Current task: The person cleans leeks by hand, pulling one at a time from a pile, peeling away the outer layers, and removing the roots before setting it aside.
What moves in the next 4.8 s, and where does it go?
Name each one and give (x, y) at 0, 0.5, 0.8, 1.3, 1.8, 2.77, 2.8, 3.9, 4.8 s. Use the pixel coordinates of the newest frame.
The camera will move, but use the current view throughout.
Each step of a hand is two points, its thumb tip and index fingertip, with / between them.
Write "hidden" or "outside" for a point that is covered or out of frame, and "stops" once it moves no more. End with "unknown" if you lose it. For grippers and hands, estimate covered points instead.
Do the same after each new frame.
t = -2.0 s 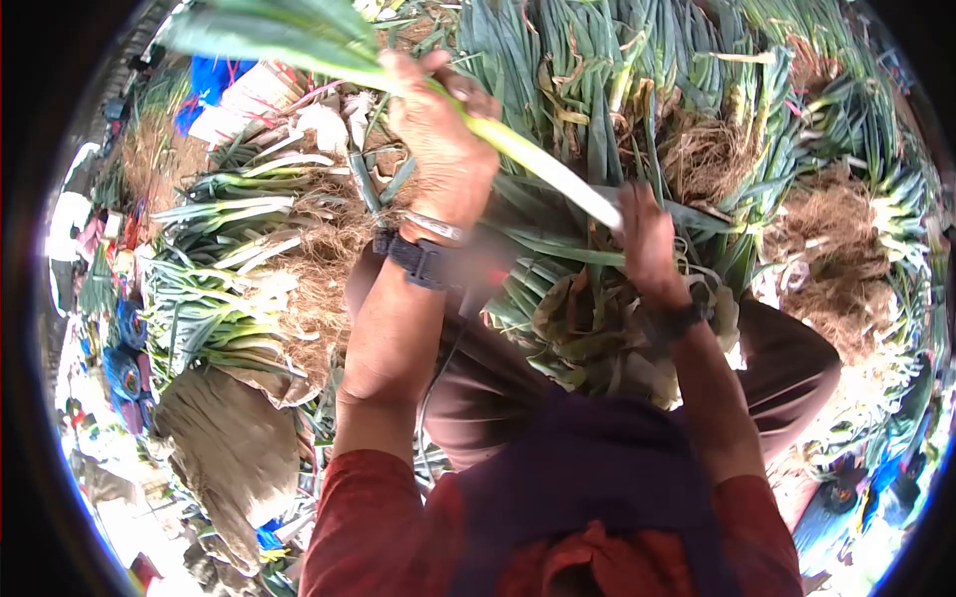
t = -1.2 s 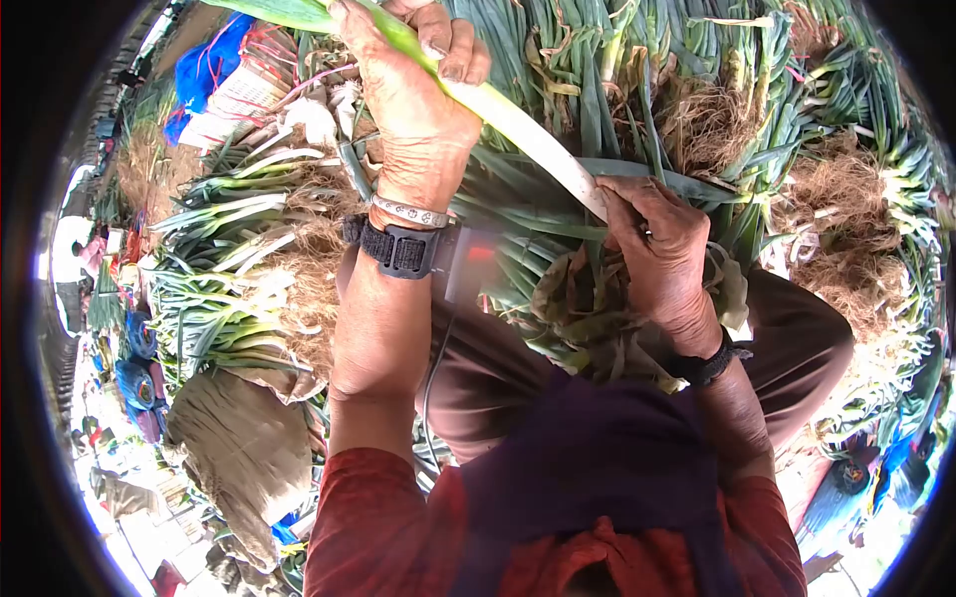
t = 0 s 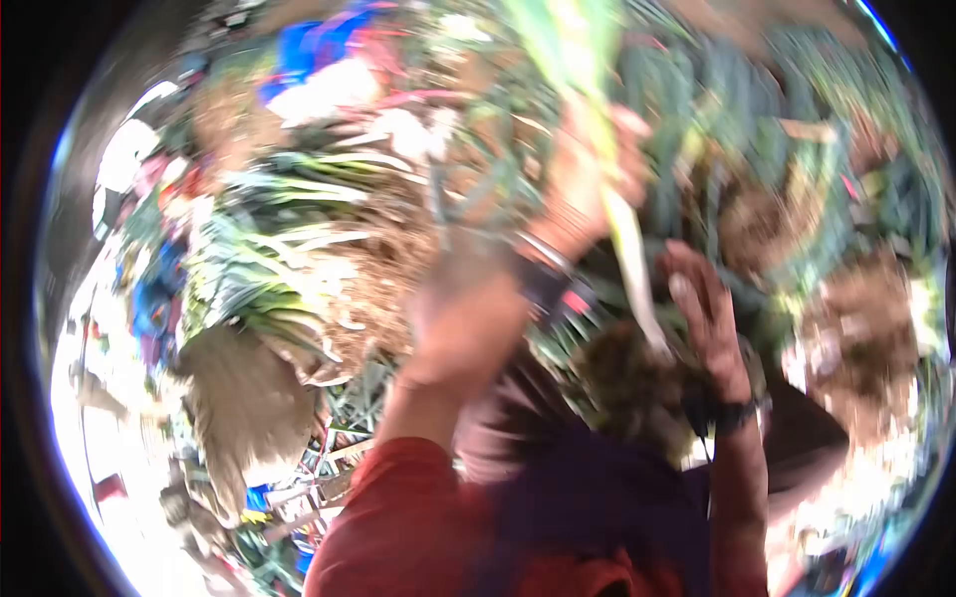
leek: (605, 164) (328, 136) (230, 215) hidden hidden hidden hidden hidden hidden
leek: hidden hidden hidden hidden hidden (675, 111) (674, 114) (700, 215) (694, 118)
left hand: (571, 100)/(633, 130) (309, 97)/(335, 110) (189, 207)/(196, 210) (560, 141)/(571, 136) (597, 169)/(615, 175) (621, 181)/(635, 194) (625, 181)/(638, 195) (708, 152)/(716, 190) (590, 108)/(616, 116)
right hand: (686, 283)/(681, 253) (633, 328)/(633, 335) (646, 315)/(647, 322) (658, 268)/(665, 283) (692, 181)/(685, 179) (692, 183)/(677, 174) (694, 188)/(680, 179) (639, 365)/(650, 335) (635, 301)/(642, 286)

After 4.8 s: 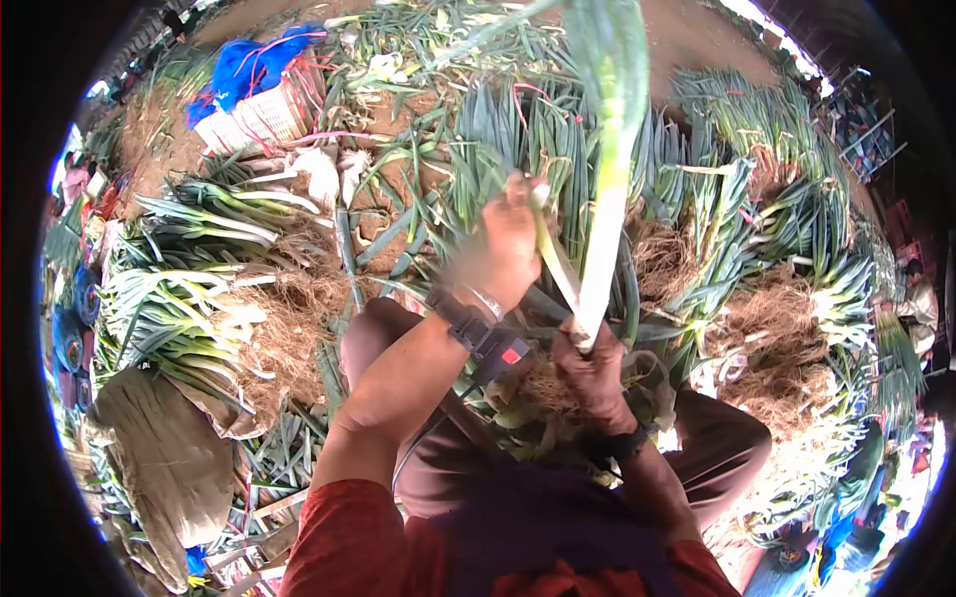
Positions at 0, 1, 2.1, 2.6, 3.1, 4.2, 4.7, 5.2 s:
leek: (612, 179) (583, 235) (592, 269) (592, 263) (521, 211) (418, 221) (499, 234) (483, 234)
left hand: (519, 169)/(541, 176) (570, 172)/(574, 159) (607, 191)/(621, 188) (610, 189)/(610, 181) (494, 112)/(507, 115) (367, 133)/(402, 112) (529, 172)/(523, 166) (479, 130)/(495, 132)
right hand: (555, 342)/(561, 328) (602, 274)/(601, 247) (584, 320)/(596, 304) (569, 353)/(567, 336) (556, 401)/(551, 384) (541, 388)/(535, 344) (502, 348)/(518, 335) (585, 460)/(596, 455)

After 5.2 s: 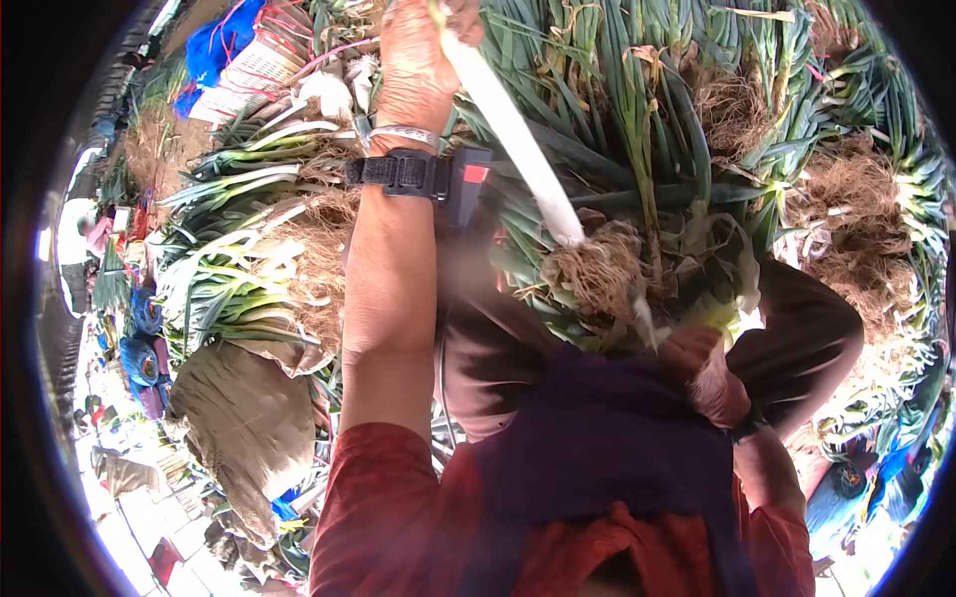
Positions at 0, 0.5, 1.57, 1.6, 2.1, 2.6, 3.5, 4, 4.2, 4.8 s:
leek: (478, 82) (495, 60) (926, 180) (936, 188) hidden hidden hidden hidden hidden hidden
leek: (638, 152) (638, 152) (638, 152) (638, 152) (638, 152) (664, 135) (570, 82) (527, 56) (572, 46) (538, 27)
left hand: outside outside (801, 109)/(792, 100) (774, 92)/(766, 91) (679, 89)/(677, 108) (644, 93)/(640, 103) (534, 27)/(550, 28) (486, 15)/(502, 15) (512, 11)/(534, 14) outside
right hand: (657, 357)/(670, 352) (589, 223)/(594, 178) (838, 218)/(828, 212) (854, 215)/(845, 210) (789, 139)/(779, 139) (658, 186)/(663, 181) (678, 181)/(675, 179) (595, 194)/(594, 171) (577, 194)/(581, 190) (605, 193)/(610, 183)

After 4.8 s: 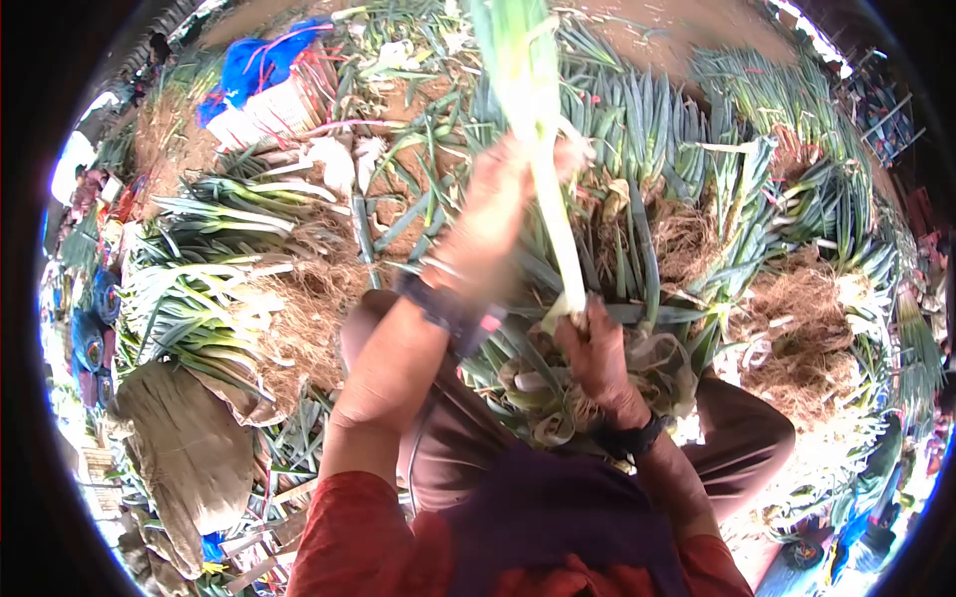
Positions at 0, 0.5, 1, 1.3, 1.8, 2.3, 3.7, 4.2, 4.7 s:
leek: (544, 176) (552, 205) (538, 210) (482, 175) (582, 212) (559, 217) hidden hidden hidden
left hand: (537, 140)/(564, 143) (542, 156)/(573, 179) (522, 139)/(567, 155) (462, 107)/(491, 101) (586, 215)/(602, 232) (576, 188)/(584, 195) (422, 161)/(437, 149) (513, 178)/(529, 178) (491, 189)/(505, 192)
right hand: (569, 315)/(574, 308) (563, 304)/(548, 304) (576, 329)/(576, 324) (586, 391)/(579, 376) (663, 189)/(673, 160) (685, 232)/(669, 235) (571, 342)/(559, 322) (575, 218)/(579, 217) (575, 179)/(572, 145)

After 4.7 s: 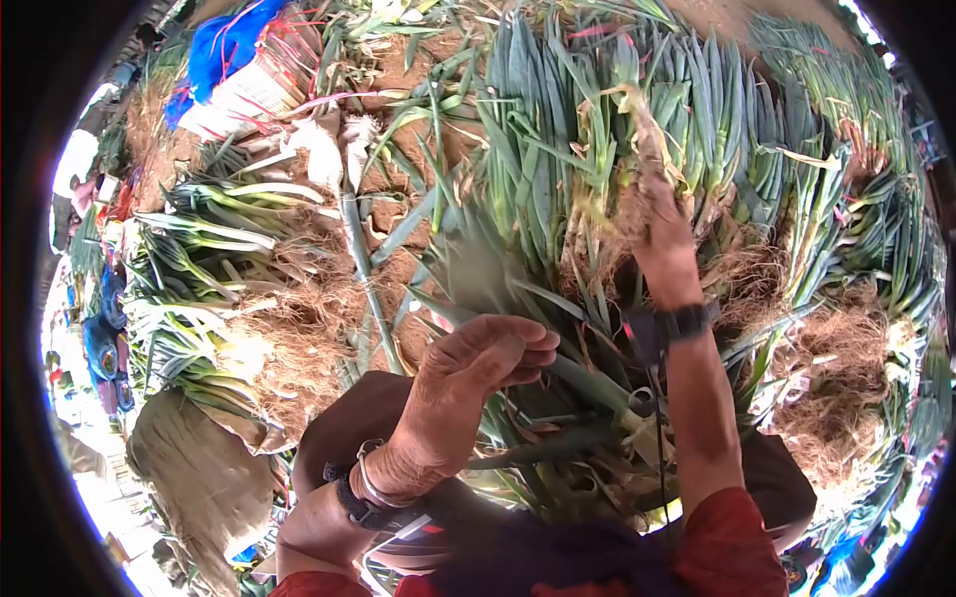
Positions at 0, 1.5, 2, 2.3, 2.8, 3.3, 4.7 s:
leek: (642, 187) (649, 402) (503, 382) (636, 403) (678, 392) (757, 287) (634, 352)
left hand: (512, 339)/(537, 329) (662, 411)/(685, 374) (471, 333)/(544, 289) (637, 406)/(683, 340) (644, 381)/(659, 381) (641, 498)/(651, 463) (667, 383)/(636, 363)
right hand: (642, 226)/(646, 180) (649, 425)/(634, 399) (646, 446)/(653, 432) (577, 492)/(579, 487) (618, 501)/(617, 497) (683, 445)/(699, 436) (625, 442)/(651, 437)

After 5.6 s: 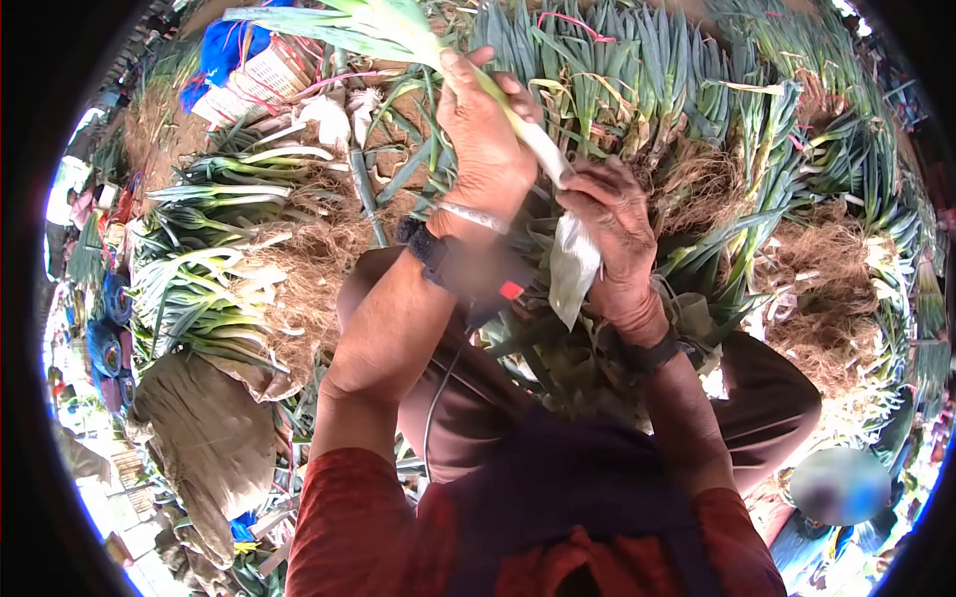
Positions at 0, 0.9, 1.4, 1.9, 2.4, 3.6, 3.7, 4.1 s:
leek: (505, 107) (455, 110) (447, 113) (389, 110) (429, 132) hidden hidden hidden
leek: hidden hidden hidden hidden hidden (583, 139) (597, 128) (574, 113)
left hand: (442, 57)/(493, 59) (351, 41)/(435, 48) (331, 50)/(410, 74) (259, 77)/(328, 86) (413, 53)/(425, 61) (366, 110)/(380, 110) (426, 96)/(436, 99) (581, 84)/(581, 95)
right hand: (570, 226)/(568, 193) (573, 242)/(569, 206) (571, 232)/(576, 209) (616, 353)/(616, 323) (542, 288)/(536, 261) (566, 182)/(576, 179) (589, 180)/(594, 176) (576, 263)/(590, 236)

